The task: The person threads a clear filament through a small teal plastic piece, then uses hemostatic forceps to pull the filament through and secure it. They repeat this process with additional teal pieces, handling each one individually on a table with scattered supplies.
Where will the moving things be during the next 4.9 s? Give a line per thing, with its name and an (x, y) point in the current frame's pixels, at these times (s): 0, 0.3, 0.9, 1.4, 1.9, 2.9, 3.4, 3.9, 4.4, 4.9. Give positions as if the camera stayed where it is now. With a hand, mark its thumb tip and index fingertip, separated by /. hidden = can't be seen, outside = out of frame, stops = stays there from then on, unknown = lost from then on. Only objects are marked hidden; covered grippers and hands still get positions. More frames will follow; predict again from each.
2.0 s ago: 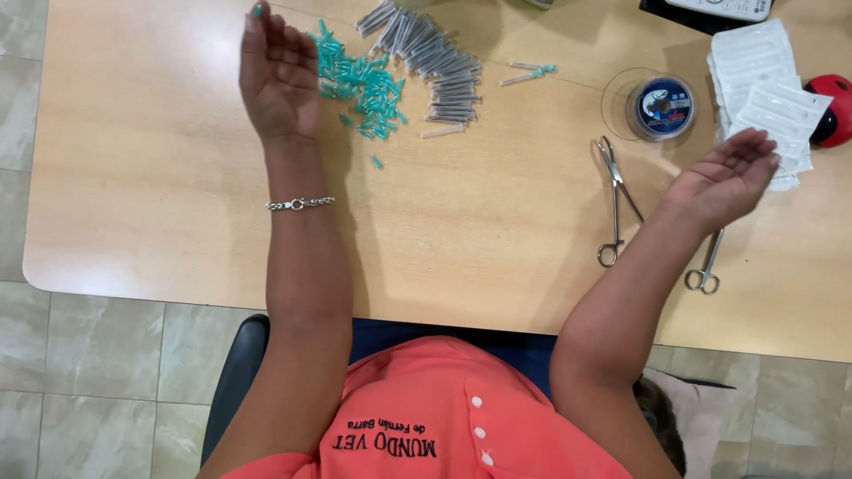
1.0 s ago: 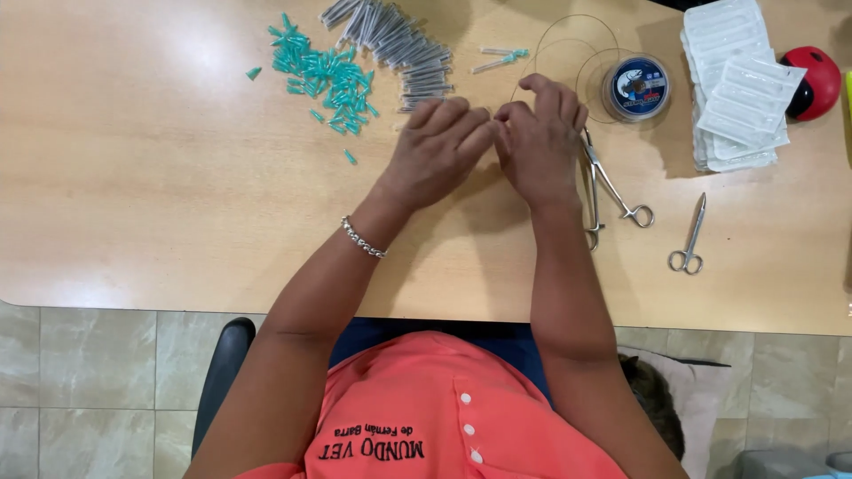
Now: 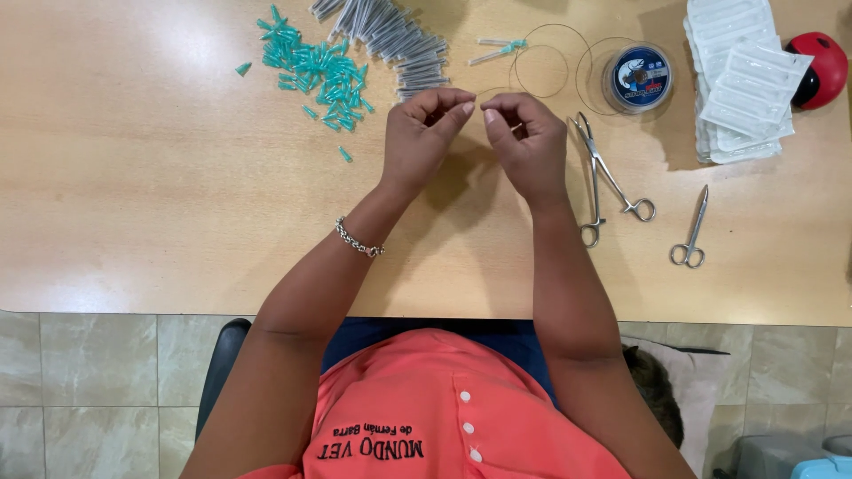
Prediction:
steel hemostatic forceps: (602, 176) (602, 176) (602, 176) (602, 176) (602, 176) (602, 176) (602, 176) (602, 176) (590, 193) (541, 198)
left hand: (470, 107)/(472, 100) (492, 128)/(476, 111) (490, 127)/(495, 130) (492, 138)/(488, 138) (492, 138)/(487, 139) (490, 136)/(486, 136) (490, 137)/(487, 137) (486, 134)/(485, 131) (488, 128)/(488, 124) (492, 128)/(492, 124)
right hand: (491, 113)/(484, 108) (507, 110)/(497, 108) (504, 110)/(504, 118) (504, 112)/(494, 114) (506, 107)/(507, 113) (502, 110)/(504, 119) (505, 108)/(505, 117) (581, 206)/(612, 178) (581, 254)/(621, 226) (509, 260)/(502, 242)

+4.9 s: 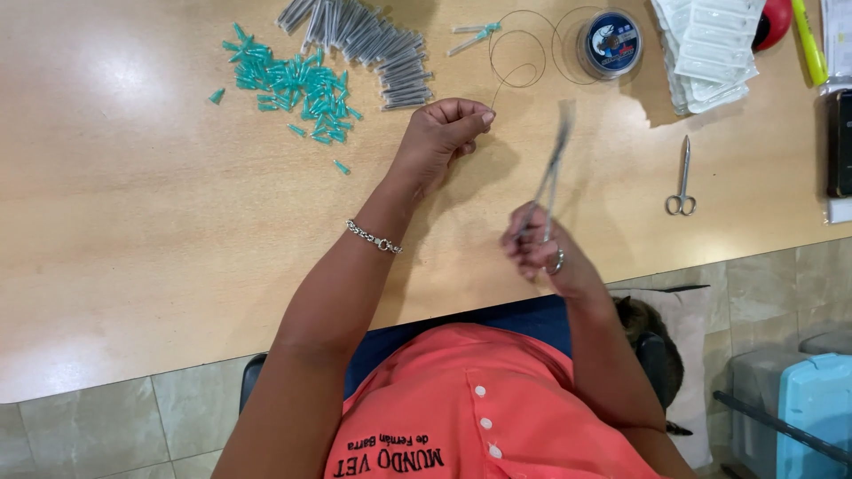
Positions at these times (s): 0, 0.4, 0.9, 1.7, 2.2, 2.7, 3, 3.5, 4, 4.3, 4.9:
steel hemostatic forceps: (551, 180) (504, 160) (507, 155) (511, 157) (513, 159) (513, 160) (519, 169) (519, 174) (514, 164) stops
thin looped filament: (520, 51) (519, 49) (517, 50) (518, 53) (519, 53) (520, 54) (520, 55) (521, 66) (538, 128) (529, 147) (531, 148)
left hand: (491, 120)/(489, 114) (497, 129)/(495, 123) (501, 137)/(500, 130) (501, 138)/(502, 123) (503, 143)/(504, 126) (501, 141)/(503, 128) (506, 147)/(510, 136) (498, 127)/(502, 121) (496, 131)/(504, 130) (497, 132)/(504, 130) (501, 137)/(505, 132)
right hand: (530, 246)/(513, 228) (541, 231)/(474, 225) (549, 222)/(480, 221) (562, 220)/(488, 232) (554, 219)/(494, 236) (553, 215)/(501, 240) (571, 233)/(488, 239) (572, 238)/(490, 246) (575, 226)/(488, 238) (575, 223)/(487, 237) (570, 218)/(488, 233)

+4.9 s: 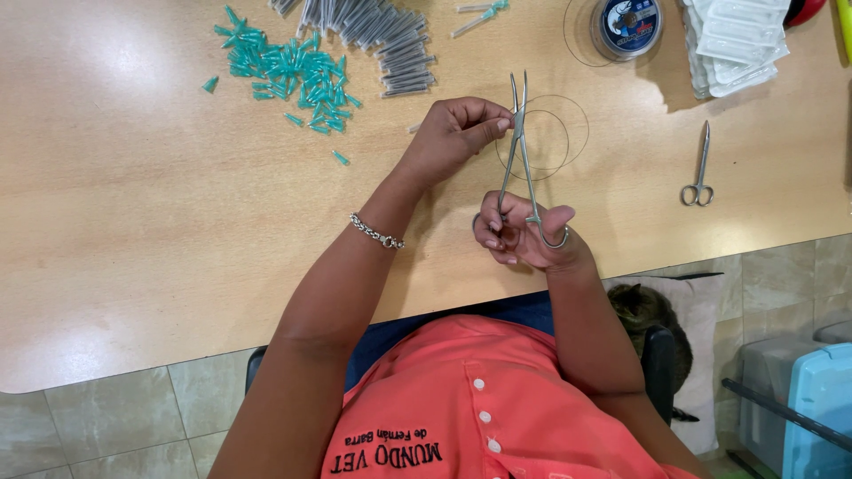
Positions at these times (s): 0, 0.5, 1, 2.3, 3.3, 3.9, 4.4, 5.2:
thin looped filament: (541, 136) (541, 134) (541, 132) (543, 121) stops
right hand: (580, 212)/(494, 225) (569, 210)/(500, 230) (566, 208)/(503, 230) (551, 207)/(515, 229) (548, 207)/(518, 227) (557, 207)/(517, 231) (569, 206)/(520, 232) (558, 214)/(520, 233)

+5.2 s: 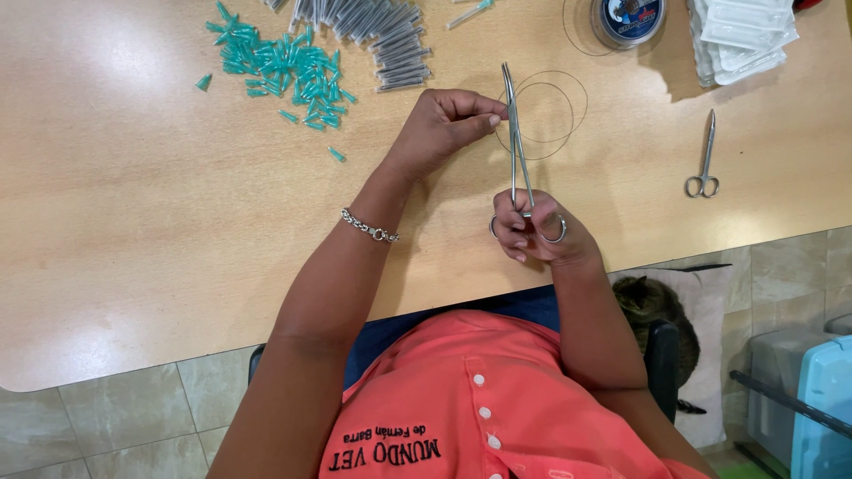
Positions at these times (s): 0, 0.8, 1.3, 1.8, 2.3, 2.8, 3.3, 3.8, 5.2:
steel hemostatic forceps: (516, 145) (539, 177) (665, 153) (622, 126) (504, 157) (496, 115) stops
thin looped filament: (542, 114) (530, 126) (527, 124) (520, 121) (518, 113) (516, 102) (507, 113) (506, 115) (513, 114)
left hand: (499, 124)/(507, 113) (491, 111)/(505, 95) (483, 102)/(500, 87) (480, 100)/(490, 88) (477, 89)/(482, 80) (478, 89)/(484, 84) (479, 95)/(486, 92) stops
right hand: (558, 207)/(520, 228) (569, 252)/(538, 254) (601, 196)/(628, 202) (590, 185)/(610, 180) (551, 232)/(502, 236) (563, 179)/(493, 202) (562, 180)/(495, 202) (551, 181)/(497, 204) (552, 174)/(504, 205)

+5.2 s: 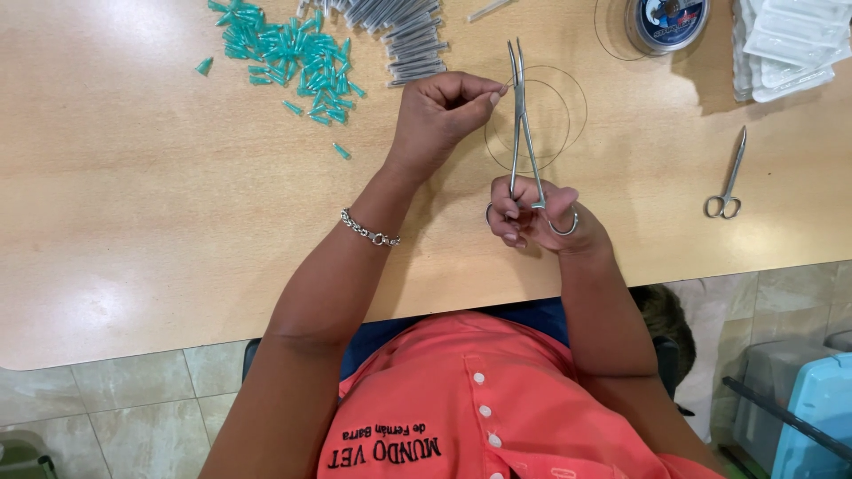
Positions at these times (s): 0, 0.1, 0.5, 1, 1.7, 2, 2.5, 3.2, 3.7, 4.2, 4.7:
steel hemostatic forceps: (522, 125) (522, 126) (535, 195) (657, 164) (704, 145) stops
thin looped filament: (535, 120) (533, 120) (528, 112) (535, 111) (530, 114) (516, 128) (516, 134) (517, 137) (501, 145) (497, 114) (494, 101)
left hand: (497, 97)/(501, 93) (497, 96)/(502, 93) (478, 84)/(495, 67) (483, 81)/(498, 57) (488, 82)/(494, 79) (492, 85)/(496, 84) (495, 100)/(502, 99) (492, 93)/(498, 91) (496, 103)/(503, 82) (482, 86)/(483, 53) (489, 88)/(493, 56)
right hand: (572, 194)/(517, 215) (572, 195)/(517, 216) (577, 276)/(540, 269) (632, 218)/(669, 195) (554, 75)/(569, 46) (513, 62)/(511, 64) (526, 64)/(522, 77) (510, 71)/(512, 69) (509, 84)/(514, 86) (497, 102)/(505, 102) (498, 99)/(500, 99)

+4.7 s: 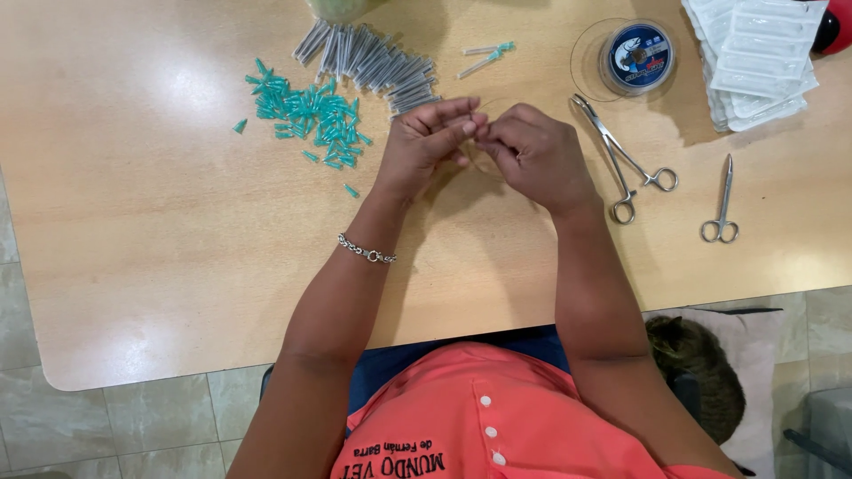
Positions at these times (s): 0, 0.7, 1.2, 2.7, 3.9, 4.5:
thin looped filament: (479, 140) (467, 115) (482, 120) (477, 114) (490, 147) (485, 141)
left hand: (474, 129)/(477, 103) (463, 112)/(460, 85) (480, 137)/(488, 111) (475, 123)/(481, 111) (493, 158)/(482, 128) (489, 149)/(480, 111)
right hand: (482, 138)/(484, 138) (478, 143)/(478, 141) (495, 117)/(495, 120) (486, 122)/(489, 132) (491, 164)/(483, 128) (490, 135)/(488, 138)

